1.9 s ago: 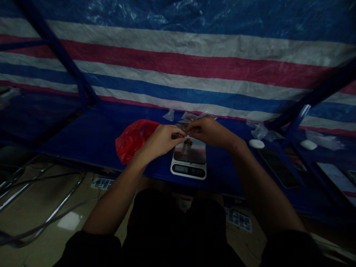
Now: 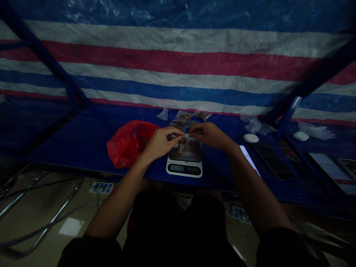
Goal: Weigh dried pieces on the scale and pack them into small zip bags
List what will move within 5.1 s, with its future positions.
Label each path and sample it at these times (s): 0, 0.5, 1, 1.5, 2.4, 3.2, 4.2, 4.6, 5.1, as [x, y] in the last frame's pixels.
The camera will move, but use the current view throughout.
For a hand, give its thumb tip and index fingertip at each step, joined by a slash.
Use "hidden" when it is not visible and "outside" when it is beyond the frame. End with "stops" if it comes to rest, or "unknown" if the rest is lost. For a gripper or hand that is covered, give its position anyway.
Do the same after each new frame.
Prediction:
small clear zip bag: [163, 114] [163, 114] [163, 114] [163, 114] [163, 114] hidden [163, 110] [156, 103] [139, 112]
left hand: [182, 137]/[185, 136] [184, 138]/[185, 137] [185, 137]/[186, 134] [168, 135]/[170, 133] [159, 136]/[157, 142] [169, 114]/[170, 113] [169, 119]/[165, 111] [162, 113]/[153, 100] [143, 118]/[140, 111]
right hand: [191, 135]/[187, 136] [192, 138]/[188, 139] [192, 139]/[188, 139] [186, 139]/[182, 141] [181, 154]/[182, 156] [182, 137]/[179, 141] [185, 144]/[181, 144] [160, 150]/[159, 152] [175, 141]/[166, 143]

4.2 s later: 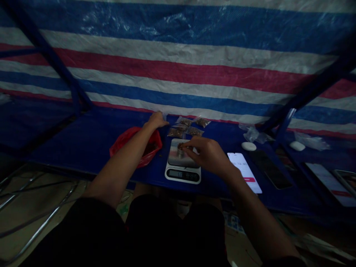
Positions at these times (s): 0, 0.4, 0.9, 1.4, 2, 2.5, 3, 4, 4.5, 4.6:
small clear zip bag: [164, 116] [157, 108] [142, 117] [144, 121] [162, 146] [159, 152] [155, 152] [147, 161] stops
left hand: [170, 124]/[165, 116] [163, 119]/[155, 106] [145, 123]/[143, 116] [146, 132]/[132, 116] [165, 152]/[160, 135] [156, 154]/[148, 139] [152, 159]/[151, 156] [128, 168]/[150, 142] [136, 174]/[148, 142] [133, 175]/[145, 141]
right hand: [184, 149]/[180, 150] [160, 154]/[158, 156] [175, 146]/[166, 148] [180, 142]/[178, 147] [160, 160]/[156, 130] [158, 169]/[156, 154] [162, 169]/[162, 154] [166, 161]/[167, 165] [165, 162]/[166, 165] [172, 160]/[171, 161]

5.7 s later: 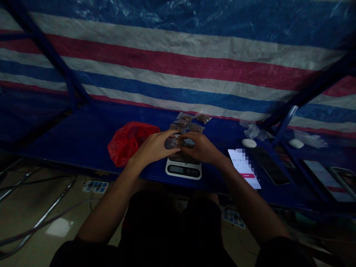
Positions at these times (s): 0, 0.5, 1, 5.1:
small clear zip bag: [172, 142] [173, 143] [168, 133] [167, 117]
small clear measuring cup: [181, 142] [185, 141] [181, 128] [184, 147]
left hand: [178, 149]/[180, 132] [182, 152]/[181, 136] [179, 142]/[171, 121] [159, 144]/[161, 144]
right hand: [181, 147]/[176, 141] [181, 147]/[176, 142] [171, 134]/[170, 128] [181, 136]/[182, 140]

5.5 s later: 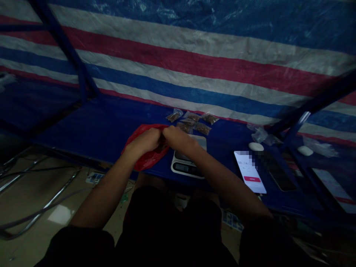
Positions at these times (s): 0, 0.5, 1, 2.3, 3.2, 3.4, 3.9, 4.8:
pinch of brown dried pieces: [162, 138] [162, 137] [159, 137] [158, 138] [191, 134] [193, 137] [193, 138] [192, 140]
left hand: [162, 141]/[164, 140] [159, 142]/[162, 142] [157, 142]/[162, 142] [157, 140]/[163, 141] [189, 137]/[195, 139] [191, 138]/[197, 141] [192, 137]/[199, 141] [178, 140]/[180, 141]
right hand: [167, 136]/[165, 138] [168, 139]/[165, 141] [162, 144]/[163, 140] [183, 130]/[178, 132] [198, 133]/[193, 134] [200, 131]/[196, 132] [201, 133]/[198, 135] [201, 130]/[199, 132]

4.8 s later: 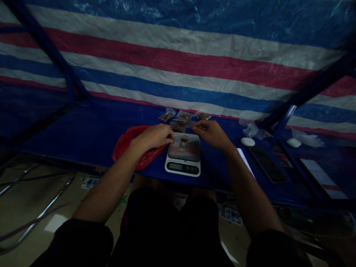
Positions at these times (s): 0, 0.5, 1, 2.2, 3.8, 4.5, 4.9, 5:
red plastic bag: [132, 144] [132, 144] [136, 153] stops
left hand: [171, 140]/[173, 141] [174, 128]/[176, 128] [149, 132]/[150, 134] [150, 132]/[154, 132] [151, 154]/[154, 156] [153, 146]/[154, 149] [172, 138]/[176, 139] [175, 137]/[179, 138]
right hand: [192, 128]/[191, 130] [185, 133]/[181, 135] [154, 157]/[152, 158] [158, 141]/[154, 146] [156, 144]/[154, 147] [179, 133]/[173, 132] [184, 138]/[178, 139] [184, 138]/[180, 140]

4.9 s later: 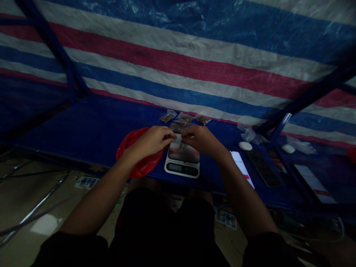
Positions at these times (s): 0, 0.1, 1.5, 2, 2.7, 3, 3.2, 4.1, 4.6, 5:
red plastic bag: [137, 150] [137, 150] [135, 154] [130, 159] [129, 157] [129, 154] stops
left hand: [173, 138]/[177, 140] [176, 138]/[180, 140] [149, 127]/[152, 128] [148, 136]/[153, 135] [144, 158]/[147, 158] [145, 156]/[147, 158] [144, 152]/[146, 155] [180, 138]/[178, 137] [180, 139]/[182, 140] [180, 138]/[183, 139]
right hand: [185, 139]/[179, 140] [185, 140]/[181, 141] [160, 155]/[155, 158] [152, 150]/[149, 153] [155, 148]/[152, 152] [154, 146]/[152, 152] [153, 144]/[150, 150] [185, 139]/[179, 141] stops

